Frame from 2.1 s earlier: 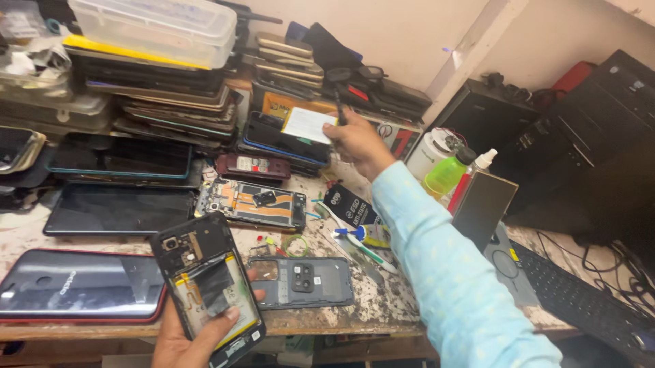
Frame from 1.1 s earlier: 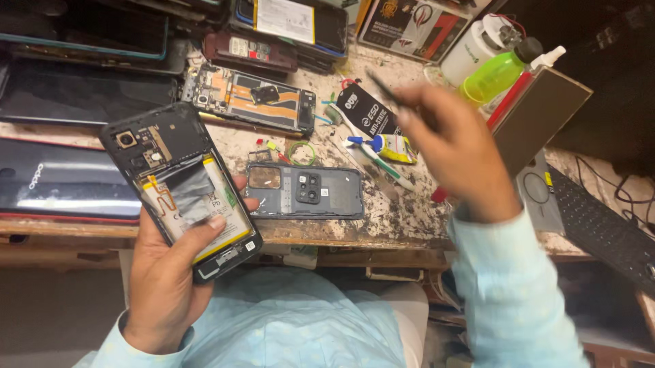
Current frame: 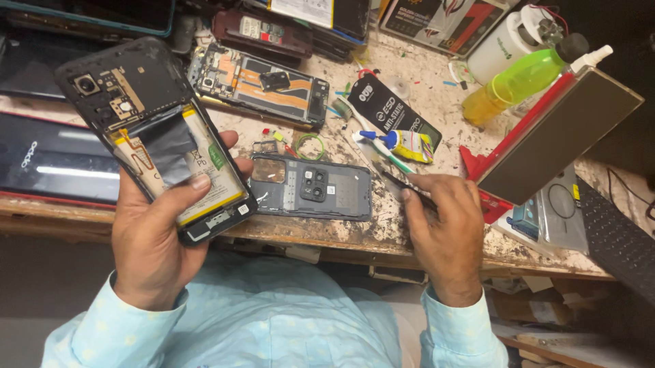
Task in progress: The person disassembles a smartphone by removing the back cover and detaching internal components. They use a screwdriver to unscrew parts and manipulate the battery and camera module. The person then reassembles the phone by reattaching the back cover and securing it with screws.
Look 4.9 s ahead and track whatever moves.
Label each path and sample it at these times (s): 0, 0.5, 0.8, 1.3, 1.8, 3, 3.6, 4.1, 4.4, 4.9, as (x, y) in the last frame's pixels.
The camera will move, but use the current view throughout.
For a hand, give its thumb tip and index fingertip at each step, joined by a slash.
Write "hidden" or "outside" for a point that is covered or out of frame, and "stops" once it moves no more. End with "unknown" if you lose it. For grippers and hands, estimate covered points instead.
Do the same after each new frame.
opened black smartphone: (157, 141) (141, 152) (138, 152) (141, 155) (152, 164) (213, 183) (214, 181) (217, 182) (210, 179) (208, 181)
black camera lens cover: (314, 185) (304, 187) (322, 171) (333, 184) hidden (346, 214) stops
small SIM card tray: hidden hidden hidden hidden (266, 152) (300, 130) (295, 139) (304, 129) (315, 131) (292, 121)
left hand: (202, 184)/(183, 115) (189, 194)/(165, 127) (187, 194)/(163, 124) (187, 195)/(169, 128) (190, 203)/(183, 138) (202, 222)/(235, 155) (204, 222)/(238, 154) (208, 220)/(240, 154) (201, 210)/(235, 152) (199, 211)/(236, 154)
right hand: (405, 193)/(409, 180) (308, 204)/(308, 178) (341, 169)/(337, 164) (349, 172)/(341, 169) (271, 160)/(266, 148) (313, 152)/(311, 125) (315, 153)/(304, 136) (328, 145)/(320, 124) (344, 134)/(345, 122) (316, 150)/(315, 135)

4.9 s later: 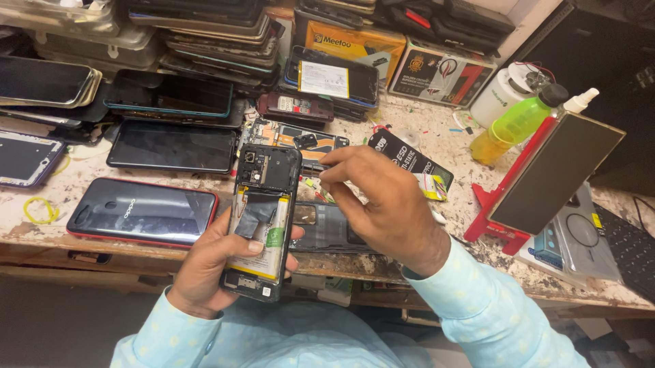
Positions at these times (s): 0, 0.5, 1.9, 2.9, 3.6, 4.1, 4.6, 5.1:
opened black smartphone: (260, 222) (264, 226) (276, 237) (280, 246) (290, 249) (308, 271) (294, 234) (301, 225)
small SIM card tray: (313, 169) (313, 173) (334, 175) (333, 190) (337, 192) hidden hidden hidden
left hand: (254, 245)/(279, 201) (259, 249)/(282, 202) (262, 262)/(292, 216) (267, 270)/(296, 222) (278, 275)/(305, 229) (285, 303)/(326, 258) (299, 264)/(308, 211) (287, 235)/(315, 205)
right hand: (333, 187)/(329, 176) (329, 190)/(328, 180) (350, 190)/(346, 175) (356, 208)/(343, 197) (354, 214)/(339, 201) (360, 219)/(313, 178) (370, 209)/(367, 170) (366, 269)/(364, 242)

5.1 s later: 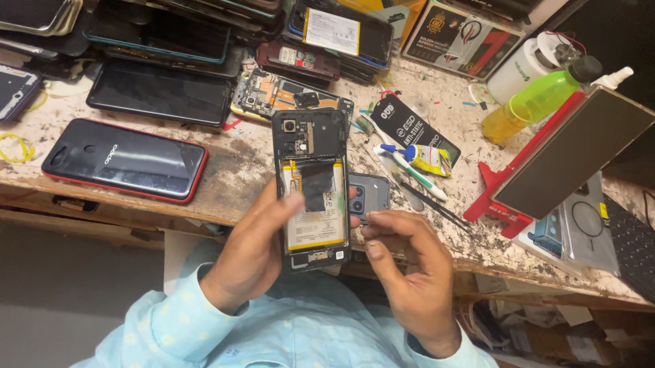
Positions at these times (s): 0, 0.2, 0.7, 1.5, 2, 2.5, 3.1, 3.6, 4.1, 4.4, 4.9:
opened black smartphone: (312, 190) (318, 194) (316, 196) (336, 198) (325, 199) (329, 199) (336, 205) stops
left hand: (298, 199)/(328, 170) (272, 179)/(331, 173) (272, 186)/(325, 178) (325, 223)/(319, 148) (315, 207)/(311, 153) (316, 212)/(314, 158) (334, 225)/(315, 154) (349, 241)/(323, 162) (350, 244)/(324, 159) (352, 243)/(327, 159) (347, 247)/(323, 164)
right hand: (372, 245)/(375, 217) (362, 242)/(371, 209) (309, 240)/(313, 194) (336, 237)/(347, 191) (317, 245)/(334, 194) (317, 246)/(339, 197) (352, 228)/(346, 192) (364, 224)/(359, 204) (363, 226)/(362, 212) stops

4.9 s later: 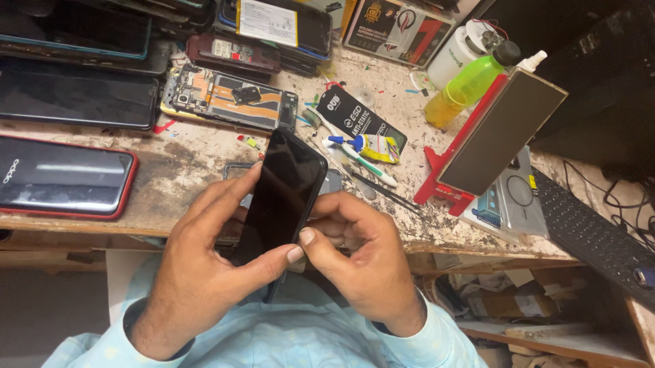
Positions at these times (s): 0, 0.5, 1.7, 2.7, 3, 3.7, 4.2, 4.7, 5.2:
opened black smartphone: (279, 210) (282, 220) (281, 253) (306, 210) (326, 224) (321, 273) (246, 215) (211, 187) (150, 203)
black camera lens cover: hidden hidden (301, 187) (301, 187) (301, 187) (301, 187) (308, 189) (314, 191) (350, 178)
left hand: (288, 257)/(256, 166) (284, 250)/(271, 177) (273, 260)/(300, 221) (237, 229)/(245, 213) (264, 258)/(271, 223) (283, 296)/(291, 262) (206, 251)/(211, 221) (193, 249)/(186, 202) (179, 257)/(163, 188)
right hand: (306, 235)/(302, 221) (313, 216)/(317, 191) (335, 188)/(316, 202) (384, 164)/(360, 166) (403, 183)/(380, 183) (398, 240)/(376, 237) (326, 197)/(330, 178) (316, 208)/(314, 177) (357, 177)/(354, 162)

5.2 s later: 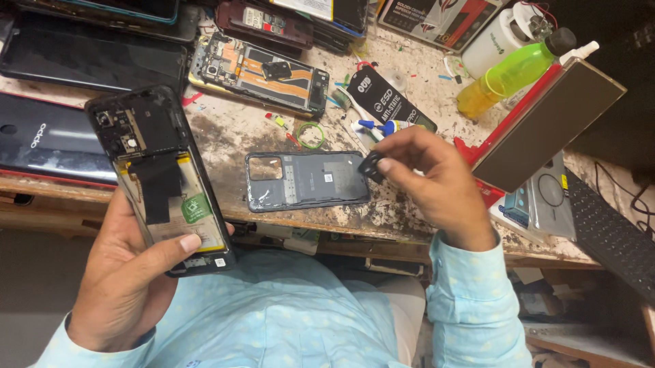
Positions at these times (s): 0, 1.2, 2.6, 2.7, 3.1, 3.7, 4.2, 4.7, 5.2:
opened black smartphone: (161, 182) (258, 237) (269, 254) stops
black camera lens cover: (374, 167) (272, 195) (256, 210) (259, 210) (298, 185) (285, 193) (260, 206) (259, 207) (259, 214)
left hand: (190, 241)/(174, 166) (255, 238)/(261, 213) (249, 225)/(272, 228) (251, 229)/(273, 220) (265, 246)/(273, 205) (265, 246)/(272, 204) (271, 246)/(279, 208) (265, 237)/(277, 211) (246, 223)/(264, 213)
right hand: (380, 165)/(378, 149) (288, 197)/(286, 169) (272, 212)/(280, 193) (276, 211)/(279, 188) (318, 184)/(326, 165) (300, 197)/(291, 165) (283, 210)/(269, 184) (273, 209)/(265, 179) (270, 204)/(265, 184)

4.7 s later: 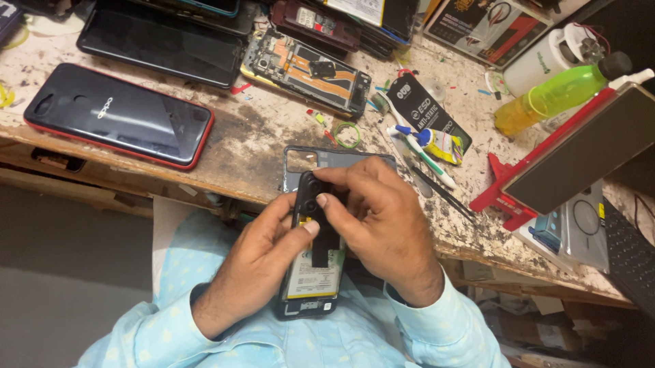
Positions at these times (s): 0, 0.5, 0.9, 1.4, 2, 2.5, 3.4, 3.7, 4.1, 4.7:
opened black smartphone: (315, 245) (314, 245) (306, 245) (316, 251) (320, 244) (279, 184) (286, 183) (288, 179) stops
black camera lens cover: (312, 197) (306, 206) (300, 204) (316, 202) (311, 202) (258, 124) (265, 127) stops
black ESD anti-static card: (426, 112) (426, 112) (426, 112) (426, 112) (426, 112) (426, 112) (436, 124) stops
small red screwdriver: hidden hidden hidden hidden hidden hidden (428, 81) (435, 86) (415, 87) (441, 130)
left hand: (308, 228)/(320, 205) (290, 212)/(305, 205) (279, 209)/(287, 204) (318, 223)/(323, 209) (307, 213)/(309, 189) (257, 145)/(264, 129) (266, 150)/(269, 124) (268, 148)/(271, 121) (268, 147)/(272, 123) (265, 144)/(268, 118)
right hand: (323, 202)/(320, 172) (327, 196)/(320, 177) (332, 197)/(328, 180) (334, 199)/(337, 184) (336, 188)/(342, 167) (364, 203)/(385, 158) (425, 144)/(439, 86) (441, 121)/(446, 103) (419, 97)/(427, 90) (463, 132)/(457, 122)

